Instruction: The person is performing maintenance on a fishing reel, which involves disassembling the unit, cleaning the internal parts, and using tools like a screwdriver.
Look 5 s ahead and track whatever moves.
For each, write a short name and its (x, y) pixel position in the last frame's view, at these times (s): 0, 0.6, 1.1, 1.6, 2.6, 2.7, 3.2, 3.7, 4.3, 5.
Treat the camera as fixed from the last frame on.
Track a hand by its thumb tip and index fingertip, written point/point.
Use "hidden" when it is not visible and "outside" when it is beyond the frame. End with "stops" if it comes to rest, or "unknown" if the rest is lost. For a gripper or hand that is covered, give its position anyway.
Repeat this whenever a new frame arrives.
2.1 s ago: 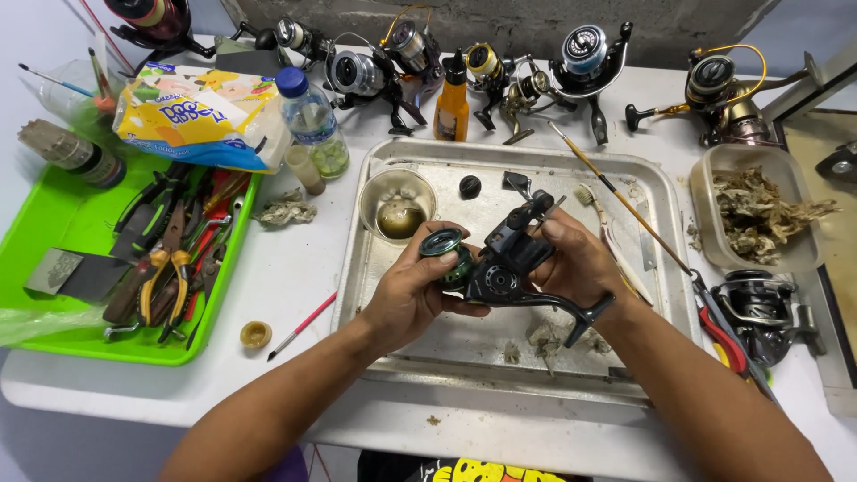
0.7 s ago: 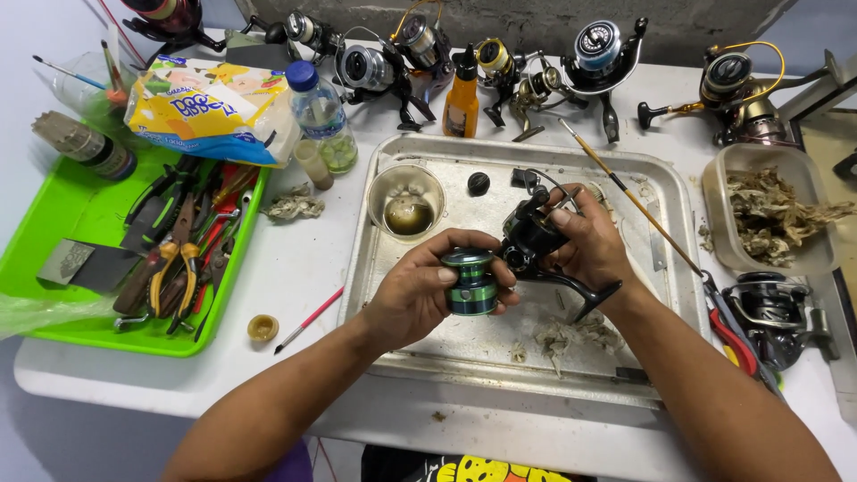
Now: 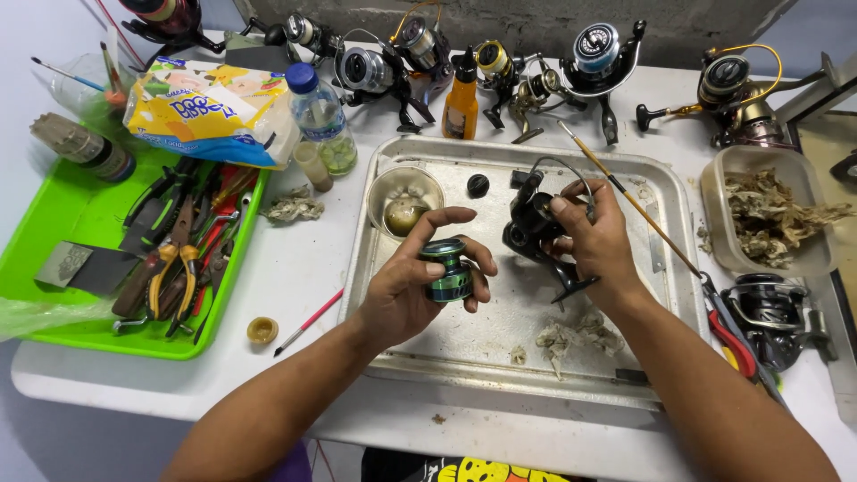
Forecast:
green metal reel spool: (447, 270) (470, 295) (483, 306) (483, 306) (465, 264) (462, 260) (457, 259) (486, 310) (475, 286) (471, 279)
black spinning reel body: (540, 234) (507, 204) (500, 199) (471, 196) (496, 197) stops
crumpled dirty tissue: (570, 337) (570, 337) (570, 337) (570, 337) (570, 337) (570, 337) (570, 337) (570, 338) (662, 241) (512, 329)
left hand: (434, 273)/(471, 214) (476, 314)/(487, 227) (478, 326)/(512, 245) (479, 324)/(515, 251) (479, 283)/(486, 222) (479, 277)/(484, 218) (478, 277)/(476, 219) (494, 328)/(513, 288) (490, 306)/(494, 272) (493, 315)/(505, 317)
right hand: (557, 200)/(568, 191) (509, 176)/(529, 168) (499, 162)/(516, 157) (472, 164)/(486, 159) (593, 185)/(585, 209) (608, 196)/(588, 191) (662, 203)/(669, 203) (585, 335)/(589, 331) (683, 255)/(673, 225) (536, 317)/(522, 310)

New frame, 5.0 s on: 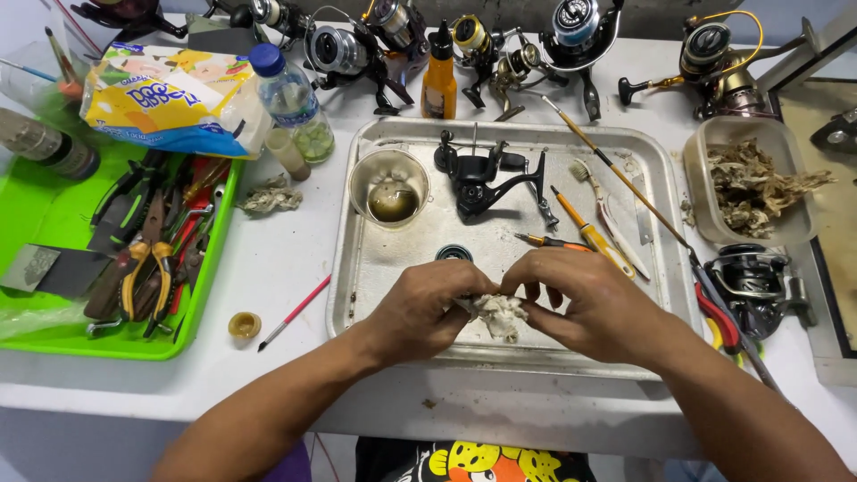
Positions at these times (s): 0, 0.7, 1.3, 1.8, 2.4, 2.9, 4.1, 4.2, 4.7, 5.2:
crumpled dirty tissue: (497, 313) (447, 317) (413, 320) stops
yellow-handled long-nose pliers: (149, 260) (149, 260) (149, 253) (149, 248) (97, 227) (100, 236) stops
left hand: (479, 300)/(490, 301) (492, 322)/(519, 305) (251, 245)/(252, 222) (190, 276)/(132, 247) (102, 257)/(74, 217) (173, 300)/(125, 286) (137, 236)/(118, 199) (139, 239)/(120, 200) (368, 279)/(368, 246) (467, 283)/(478, 241)
right hand: (521, 300)/(506, 294) (455, 344)/(464, 345) (547, 300)/(531, 290) (541, 298)/(525, 285) (544, 288)/(529, 278) (547, 285)/(530, 274) (576, 274)/(561, 263) (601, 265)/(586, 246) (696, 229)/(690, 220) (608, 269)/(623, 250)

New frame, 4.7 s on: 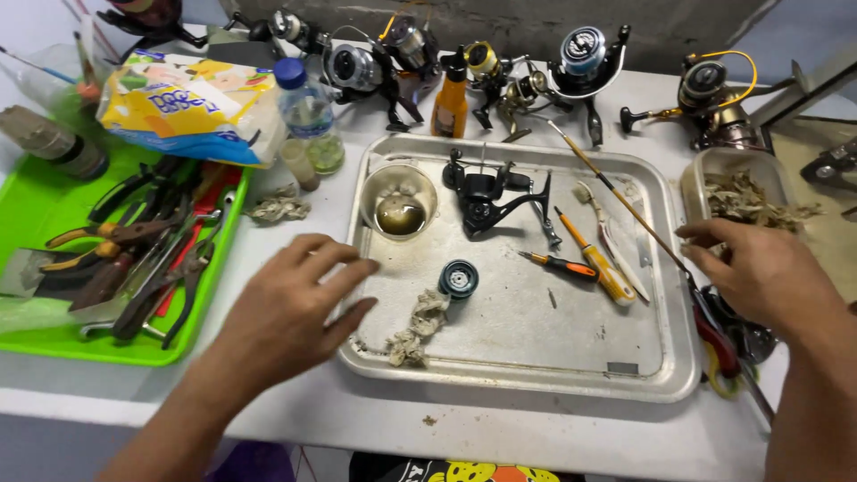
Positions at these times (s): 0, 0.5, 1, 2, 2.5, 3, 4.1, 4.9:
yellow-handled screwdriver: (596, 260) (593, 257) (674, 224) (592, 260) (594, 263) (595, 266) (600, 271) (600, 271)
clear plastic cup of solvent: (398, 202) (398, 202) (398, 202) (394, 217) (296, 177) (404, 222) stops
yellow-handled long-nose pliers: (104, 241) (104, 241) (104, 241) (104, 241) (104, 241) (104, 241) (114, 261) (42, 292)
left hand: (373, 299)/(373, 267) (468, 304)/(478, 263) (456, 305)/(459, 258) (418, 259)/(368, 163) (339, 210)/(235, 121) (426, 258)/(380, 178) (124, 266)/(113, 254) (111, 244)/(82, 228)
right hand: (686, 250)/(680, 242) (605, 289)/(618, 271) (676, 264)/(690, 258) (600, 292)/(620, 290) (594, 293)/(621, 285) (599, 285)/(619, 279) (622, 259)/(629, 254) (628, 261)/(636, 258)

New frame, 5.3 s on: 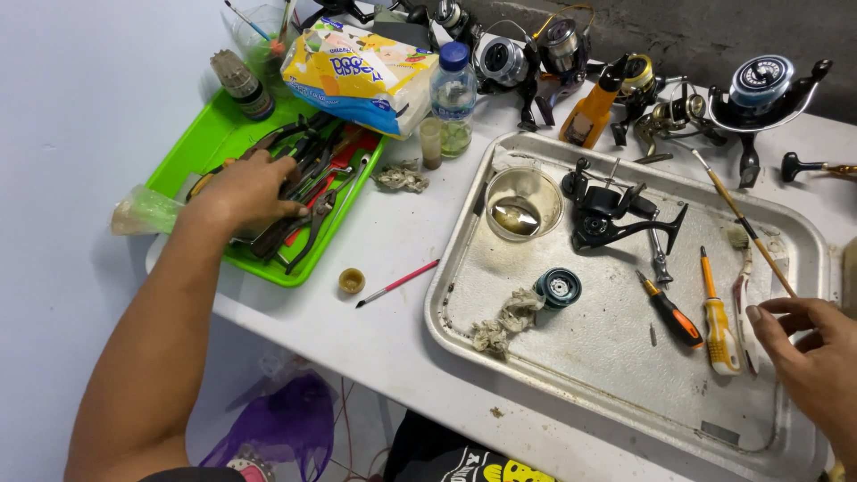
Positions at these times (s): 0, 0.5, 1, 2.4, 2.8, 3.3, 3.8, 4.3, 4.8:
yellow and white tissue pack: (358, 78) (358, 78) (358, 78) (370, 64) stops
left hand: (310, 212)/(291, 179) (297, 214)/(278, 190) (295, 204)/(286, 191) (357, 100)/(342, 77) (351, 144)/(342, 135) (333, 128)/(325, 115) (296, 111)/(283, 112) (265, 180)/(261, 179) (295, 211)/(286, 195)
right hand: (752, 313)/(762, 313) (750, 314)/(761, 313) (751, 317)/(762, 313) (759, 315)/(771, 310) (759, 312)/(770, 311) (759, 311)/(769, 309) (761, 312)/(775, 305) (762, 310)/(772, 305) (779, 310)/(792, 303)

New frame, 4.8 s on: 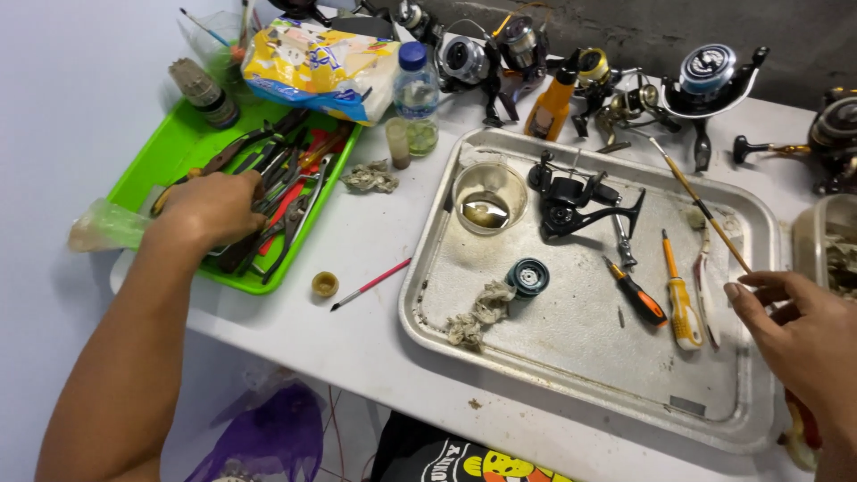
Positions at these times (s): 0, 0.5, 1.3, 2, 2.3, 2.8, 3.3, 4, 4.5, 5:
green metal reel spool: (528, 277) (528, 277) (528, 277) (528, 277) (528, 277) (528, 277) (530, 276) (560, 304) (559, 300) (558, 311)
metal tweezers: hidden hidden (767, 274) (766, 259) hidden hidden hidden (601, 318) (582, 324) (579, 326)
left hand: (259, 219)/(249, 203) (450, 258)/(439, 230) (400, 248)/(401, 205) (409, 249)/(411, 209) (430, 251)/(421, 218) (524, 271)/(517, 256) (525, 303)/(538, 242) (566, 335)/(573, 294) (568, 330)/(578, 294) (564, 340)/(589, 303)
right hand: (732, 285)/(744, 278) outside (787, 408)/(813, 407) (786, 289)/(776, 296) (794, 276)/(830, 301) (766, 287)/(749, 282) (647, 311)/(615, 301) (604, 325)/(596, 305) (590, 336)/(590, 317) (587, 334)/(584, 327)

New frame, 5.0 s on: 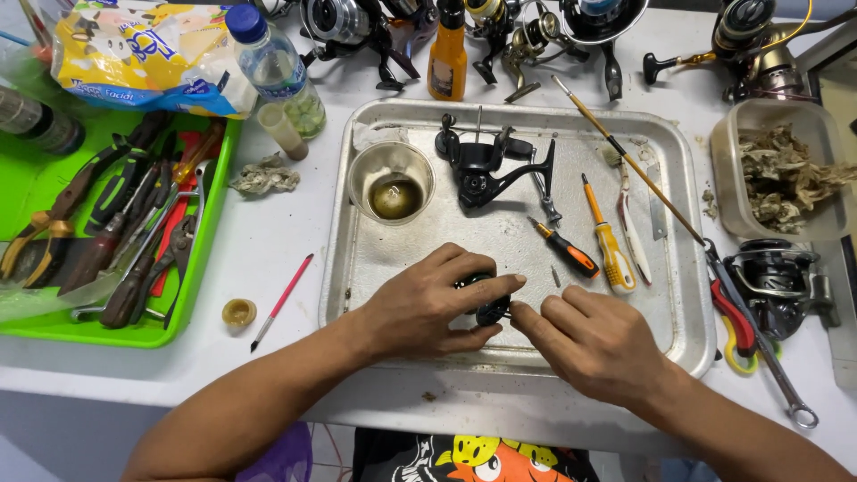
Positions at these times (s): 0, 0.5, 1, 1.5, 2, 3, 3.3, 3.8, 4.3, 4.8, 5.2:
green metal reel spool: (486, 300) (492, 296) (487, 301) (491, 312) (481, 336) (486, 323) (486, 325) (488, 326) (483, 318) (454, 273) (450, 268)
metal tweezers: (512, 311) (520, 304) (522, 306) (508, 308) (496, 333) (500, 323) (499, 325) (502, 323) (501, 311) (534, 268) (547, 258)
left hand: (503, 323)/(519, 281) (505, 322)/(521, 288) (492, 328)/(498, 279) (494, 337)/(503, 294) (487, 347)/(487, 330) (497, 345)/(492, 316) (494, 345)/(492, 320) (500, 351)/(493, 321) (505, 359)/(493, 303) (487, 303)/(469, 254) (486, 300)/(463, 246)
right hand: (523, 315)/(520, 307) (522, 318)/(523, 306) (530, 314)/(533, 298) (515, 317)/(522, 302) (511, 336)/(511, 327) (507, 332)/(510, 318) (509, 333)/(508, 320) (513, 330)/(514, 319) (513, 322)/(517, 308) (540, 271)/(544, 266) (554, 267)/(557, 256)

